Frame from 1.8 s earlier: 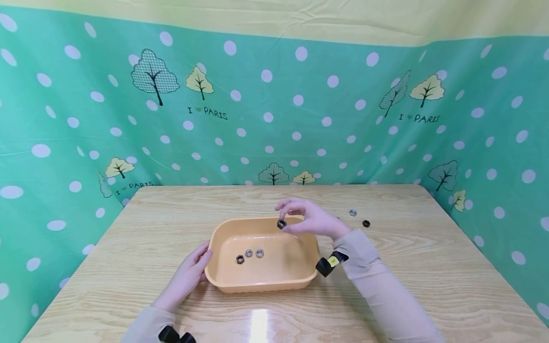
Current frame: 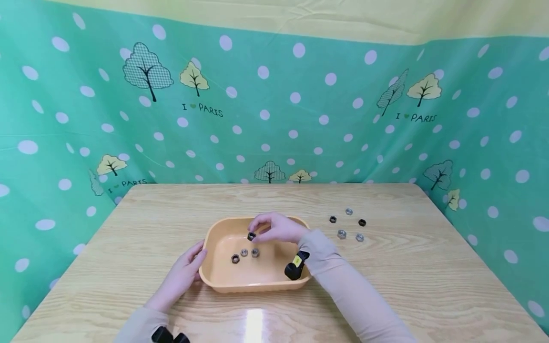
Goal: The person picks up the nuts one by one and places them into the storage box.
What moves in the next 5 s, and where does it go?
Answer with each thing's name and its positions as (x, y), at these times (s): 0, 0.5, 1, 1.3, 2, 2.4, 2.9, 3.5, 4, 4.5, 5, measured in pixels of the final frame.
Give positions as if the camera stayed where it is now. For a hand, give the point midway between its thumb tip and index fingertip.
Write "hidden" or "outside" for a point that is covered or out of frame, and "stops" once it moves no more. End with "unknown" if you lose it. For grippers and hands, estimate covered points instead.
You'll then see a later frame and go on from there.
black hex nut: (251, 236) (237, 260) (233, 262) (228, 267) (226, 268) stops
right hand: (247, 240) (236, 264) (231, 267) (226, 271) (224, 273) (226, 275) (226, 276) (225, 275) (226, 270) (224, 257) (232, 249)

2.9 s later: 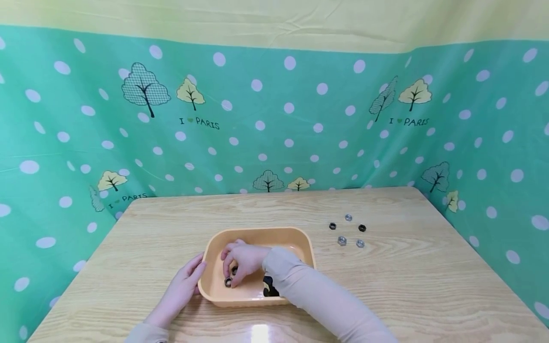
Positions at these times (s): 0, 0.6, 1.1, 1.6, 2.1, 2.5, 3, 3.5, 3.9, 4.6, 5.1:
right hand: (226, 286) (225, 285) (226, 280) (224, 267) (231, 258) (242, 253) (260, 255) (274, 255) (291, 255) (325, 259) (341, 267)

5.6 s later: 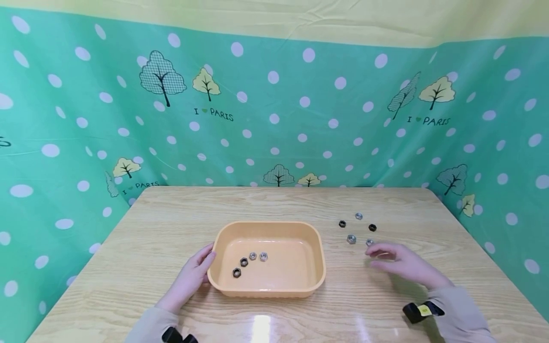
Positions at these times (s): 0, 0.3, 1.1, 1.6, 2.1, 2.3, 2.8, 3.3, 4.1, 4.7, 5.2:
right hand: (366, 260) (373, 257) (374, 248) (369, 244) stops

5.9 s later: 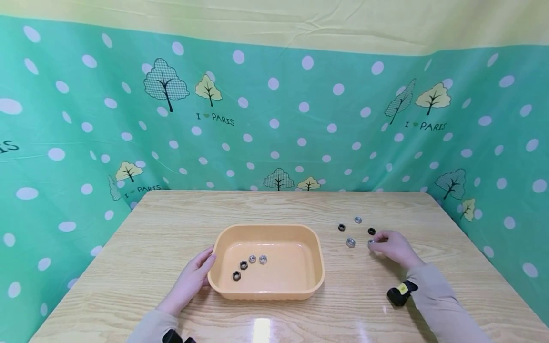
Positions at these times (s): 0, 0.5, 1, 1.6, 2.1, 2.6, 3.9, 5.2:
silver hex nut: (371, 242) (372, 240) (372, 239) (366, 234) (360, 232) (352, 229) (325, 227) (290, 217)
right hand: (371, 247) (372, 245) (372, 244) (366, 238) (360, 236) (350, 233) (324, 231) (288, 221)

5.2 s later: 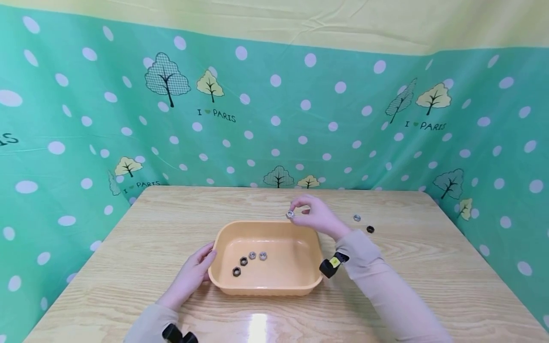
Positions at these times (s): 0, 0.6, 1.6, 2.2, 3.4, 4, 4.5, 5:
silver hex nut: (290, 214) (274, 212) (246, 221) (244, 240) (248, 261) (250, 268) (251, 270) (251, 272)
right hand: (288, 218) (271, 216) (242, 224) (240, 244) (246, 266) (248, 272) (248, 277) (248, 278)

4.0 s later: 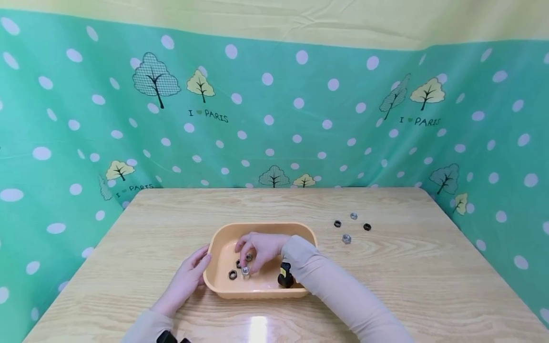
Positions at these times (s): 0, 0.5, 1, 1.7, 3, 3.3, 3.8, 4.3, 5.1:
right hand: (244, 275) (244, 280) (244, 281) (244, 281) (242, 251) (247, 248) (263, 238) (284, 228) (310, 237)

